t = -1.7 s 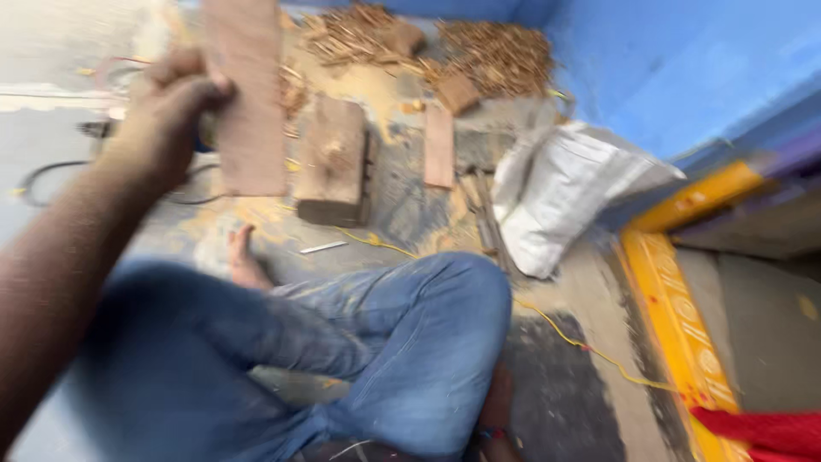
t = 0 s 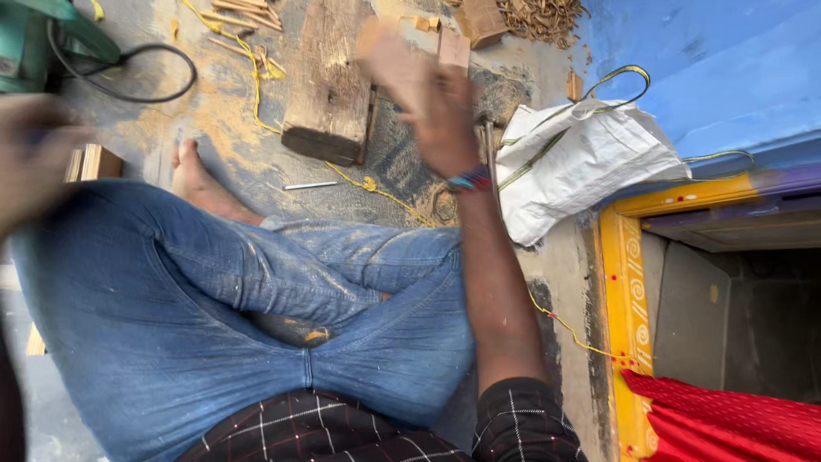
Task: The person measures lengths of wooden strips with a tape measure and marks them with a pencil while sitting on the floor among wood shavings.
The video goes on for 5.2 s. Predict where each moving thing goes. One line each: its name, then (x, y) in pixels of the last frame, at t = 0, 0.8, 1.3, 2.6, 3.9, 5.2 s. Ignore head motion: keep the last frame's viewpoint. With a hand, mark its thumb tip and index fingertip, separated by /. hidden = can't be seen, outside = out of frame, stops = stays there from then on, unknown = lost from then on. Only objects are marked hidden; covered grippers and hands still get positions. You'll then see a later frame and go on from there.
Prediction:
light wooden strip: (400, 71) (333, 82) (327, 84) (327, 84) (332, 129) (289, 119)
tape measure: hidden (264, 190) (278, 132) (285, 153) hidden hidden
silver pencil: (312, 185) (312, 185) (305, 117) (313, 133) (449, 131) (366, 129)
left hand: (90, 165)/(76, 141) (307, 200)/(307, 202) (291, 146)/(292, 136) (293, 160)/(291, 154) (293, 144)/(294, 122) (311, 168)/(314, 171)
right hand: (418, 111)/(428, 59) (310, 120)/(302, 85) (391, 129)/(401, 144) (331, 171)/(360, 154) (437, 106)/(425, 104) (355, 163)/(348, 127)

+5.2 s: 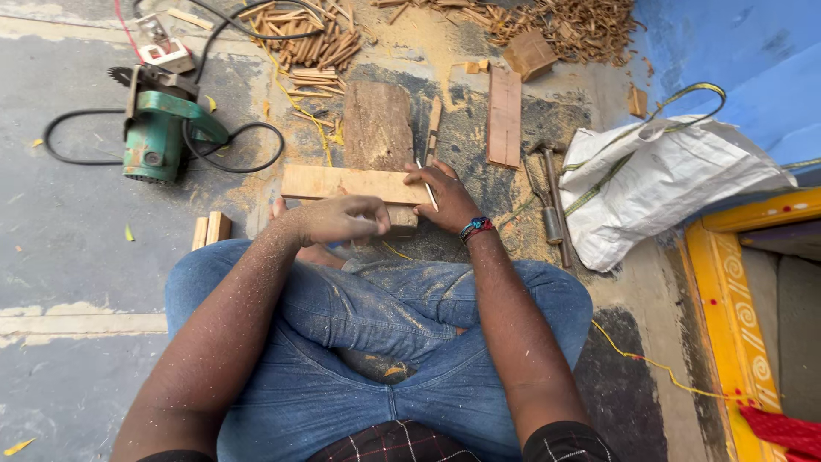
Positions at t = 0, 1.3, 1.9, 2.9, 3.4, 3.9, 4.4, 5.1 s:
tape measure: hidden (371, 190) (364, 187) (389, 190) (391, 190) (376, 195) (349, 184) (353, 186)
silver pencil: (427, 185) (485, 195) (461, 188) (447, 194) stops
left hand: (380, 233)/(382, 233) (343, 196)/(343, 186) (337, 185)/(338, 182) (368, 198)/(367, 191) (371, 195)/(368, 188) (371, 208)/(353, 203) (314, 184)/(311, 178) (315, 187)/(314, 184)
right hand: (416, 214)/(409, 182) (463, 191)/(471, 185) (435, 186)/(444, 190) (429, 193)/(436, 191) (428, 193)/(435, 188) (430, 194)/(435, 190) (432, 194)/(436, 192) (433, 196)/(441, 195)

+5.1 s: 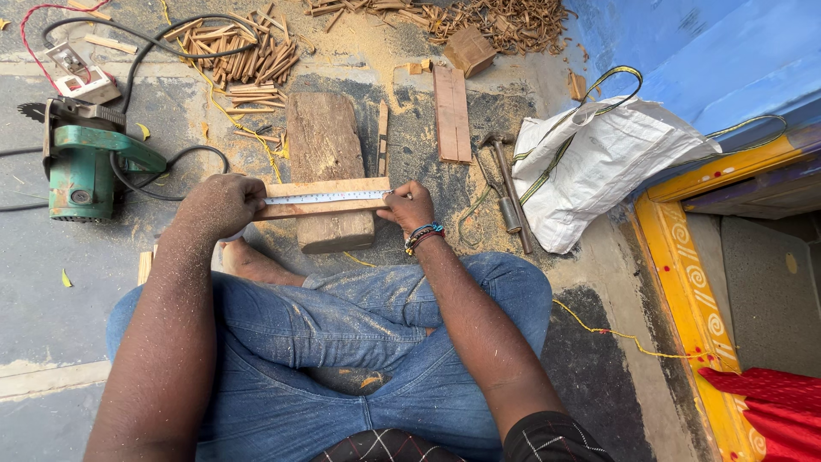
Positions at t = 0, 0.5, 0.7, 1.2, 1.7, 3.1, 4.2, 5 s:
tape measure: (303, 199) (312, 195) (323, 195) (316, 199) (300, 199) (289, 194) (341, 198) (339, 197)
left hand: (262, 205)/(261, 202) (276, 200)/(282, 194) (289, 199)/(296, 195) (283, 211)/(273, 209) (254, 212)/(245, 206) (241, 211)/(230, 212) (313, 214)/(314, 199) (316, 201)/(311, 195)
right hand: (387, 198)/(395, 196) (386, 197)/(394, 194) (385, 196)/(392, 194) (394, 193)/(400, 189) (395, 193)/(400, 189) (390, 174)/(399, 180) (390, 184)/(396, 189) (390, 185)/(397, 189)

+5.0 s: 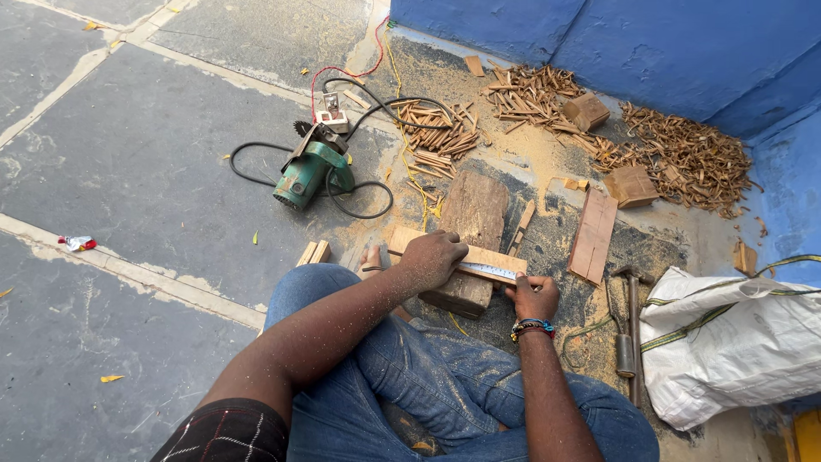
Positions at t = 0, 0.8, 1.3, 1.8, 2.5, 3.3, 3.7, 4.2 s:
right hand: (522, 275)/(527, 281) (521, 279)/(528, 280) (523, 276)/(528, 279) (528, 276)/(531, 281) (521, 279)/(524, 282) (521, 287)/(531, 289) stops

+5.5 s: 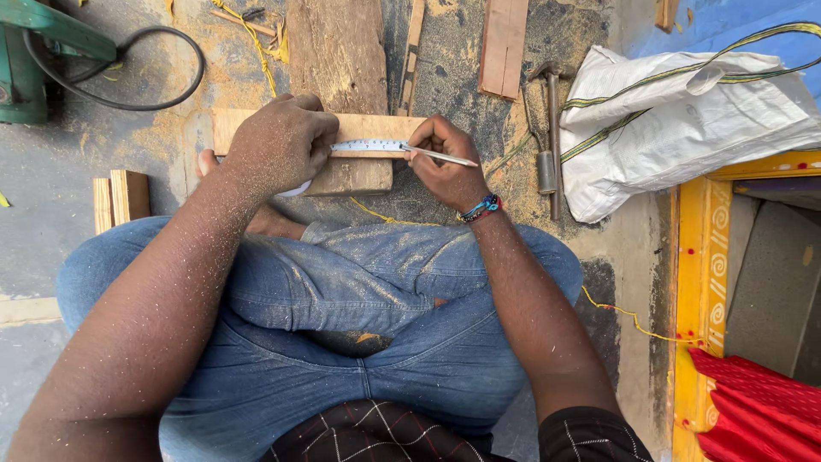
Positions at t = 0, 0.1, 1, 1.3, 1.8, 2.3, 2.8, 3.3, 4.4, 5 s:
silver pencil: (441, 155) (447, 151) (446, 123) (448, 107) (450, 128) (448, 139) (442, 144) (440, 146) (441, 147) (470, 125)
right hand: (411, 150)/(416, 148) (415, 142)/(418, 147) (425, 143)/(431, 142) (450, 124)/(441, 121) (437, 145)/(439, 118) (436, 138)/(431, 139) (431, 145)/(426, 144) (426, 146)/(423, 145) (427, 147)/(424, 148) (463, 120)/(459, 118)

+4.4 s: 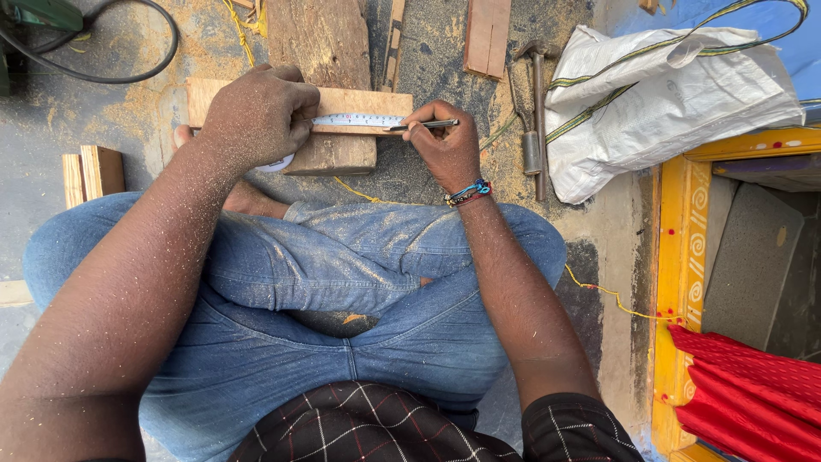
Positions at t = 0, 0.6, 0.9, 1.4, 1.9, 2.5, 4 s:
tape measure: (336, 119) (334, 110) (321, 80) (320, 84) (326, 82) (330, 82) (338, 84)
silver pencil: (426, 124) (455, 101) (448, 94) (435, 101) (441, 98) (447, 96) (440, 98)
left hand: (302, 122)/(306, 112) (302, 110)/(301, 106) (285, 74)/(283, 73) (292, 78)/(285, 75) (290, 80)/(285, 77) (288, 75)/(287, 76) (303, 79)/(290, 79)
right hand: (411, 124)/(408, 125) (448, 96)/(444, 94) (436, 86)/(430, 84) (427, 97)/(422, 95) (436, 91)/(430, 86) (441, 89)/(436, 84) (435, 91)/(428, 86)

